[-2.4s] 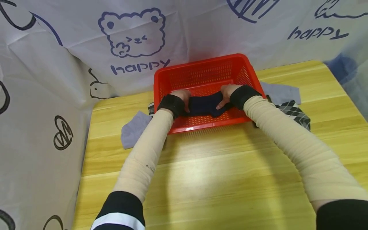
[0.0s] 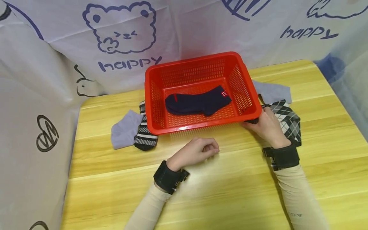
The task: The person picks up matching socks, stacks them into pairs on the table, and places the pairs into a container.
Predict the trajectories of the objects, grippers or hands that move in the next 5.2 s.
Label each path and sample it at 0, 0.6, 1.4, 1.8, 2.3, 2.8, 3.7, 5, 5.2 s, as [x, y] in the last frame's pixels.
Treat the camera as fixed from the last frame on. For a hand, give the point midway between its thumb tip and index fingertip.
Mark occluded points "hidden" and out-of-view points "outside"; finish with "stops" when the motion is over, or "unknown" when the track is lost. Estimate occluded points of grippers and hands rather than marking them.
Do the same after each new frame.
black and gray argyle sock: [286, 119] [286, 118] [257, 148] [236, 166] [221, 161] [221, 159] [216, 152] stops
left hand: [215, 150] [215, 150] [217, 141] [223, 148] [216, 153] [211, 154] [194, 151] [199, 159] [198, 160]
right hand: [241, 117] [253, 123] [247, 132] [231, 157] [223, 148] [220, 141] [236, 136] [232, 140] [227, 144]

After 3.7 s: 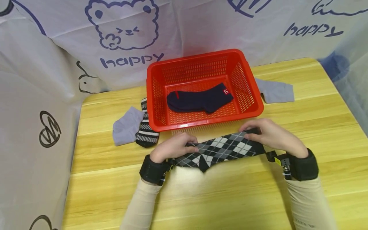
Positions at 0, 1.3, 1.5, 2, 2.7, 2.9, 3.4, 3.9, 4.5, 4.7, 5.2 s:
black and gray argyle sock: [217, 150] [216, 148] [216, 148] [214, 147] [214, 146] [213, 146] [208, 146] stops
black and white striped sock: [145, 125] [145, 125] [145, 125] [145, 125] [145, 125] [145, 125] [145, 125] [145, 125] [146, 125] [146, 125] [141, 117]
left hand: [196, 149] [200, 156] [200, 157] [199, 155] [198, 153] [202, 160] [153, 141] [150, 121] [156, 125] [154, 124] [144, 115]
right hand: [238, 134] [233, 138] [228, 142] stops

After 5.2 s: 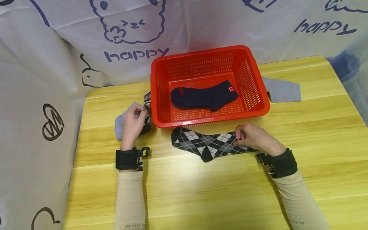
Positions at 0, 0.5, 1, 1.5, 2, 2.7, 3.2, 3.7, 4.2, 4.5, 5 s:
black and white striped sock: [147, 113] [141, 112] [127, 112] [125, 130] [161, 147] [217, 153] [216, 160] [214, 156] [214, 153] [216, 154] [221, 155]
left hand: [147, 111] [135, 106] [111, 108] [109, 121] [154, 129] [202, 135] [220, 152] [200, 148] [194, 141] stops
right hand: [232, 141] [233, 141] [233, 141] [232, 142] [209, 151] [216, 144] [210, 149] [207, 154] [217, 149] [222, 149] [225, 148]

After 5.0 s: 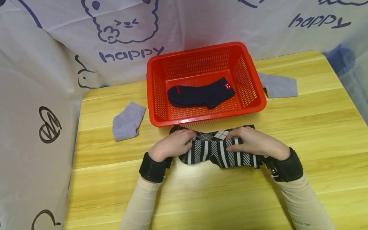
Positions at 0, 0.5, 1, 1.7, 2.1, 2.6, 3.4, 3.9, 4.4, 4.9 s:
black and white striped sock: [216, 152] [213, 150] [215, 151] [213, 145] [213, 145] [213, 145] [210, 146] [208, 144] stops
left hand: [192, 140] [183, 141] [179, 141] [179, 139] [181, 139] [177, 136] [194, 154] [194, 152] [192, 150] [190, 152]
right hand: [223, 145] [228, 149] [240, 144] [243, 135] [245, 132] [249, 134] [218, 151] [212, 154] stops

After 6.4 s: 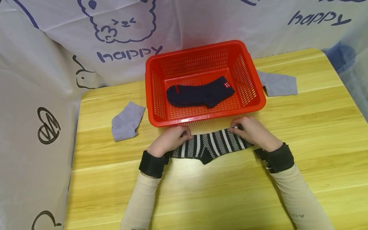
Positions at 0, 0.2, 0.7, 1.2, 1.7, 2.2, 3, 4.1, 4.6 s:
left hand: [190, 138] [189, 139] [185, 140] [182, 132] [178, 132] [170, 138] [168, 142] [167, 143] [175, 147]
right hand: [227, 130] [228, 130] [230, 131] [238, 129] [240, 128] [245, 127] [245, 128] [250, 132] [229, 144]

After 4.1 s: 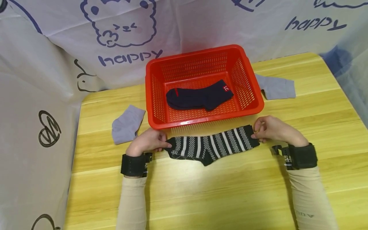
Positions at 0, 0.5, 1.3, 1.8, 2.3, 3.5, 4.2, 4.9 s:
black and white striped sock: [213, 146] [211, 146] [211, 142] [211, 142] [208, 149] [210, 153] [209, 151] hidden
left hand: [167, 145] [175, 150] [179, 148] [179, 148] [195, 144] [195, 147] [189, 148] unknown
right hand: [249, 134] [229, 146] [199, 162] [198, 161] [210, 141] [218, 144] [221, 142] unknown

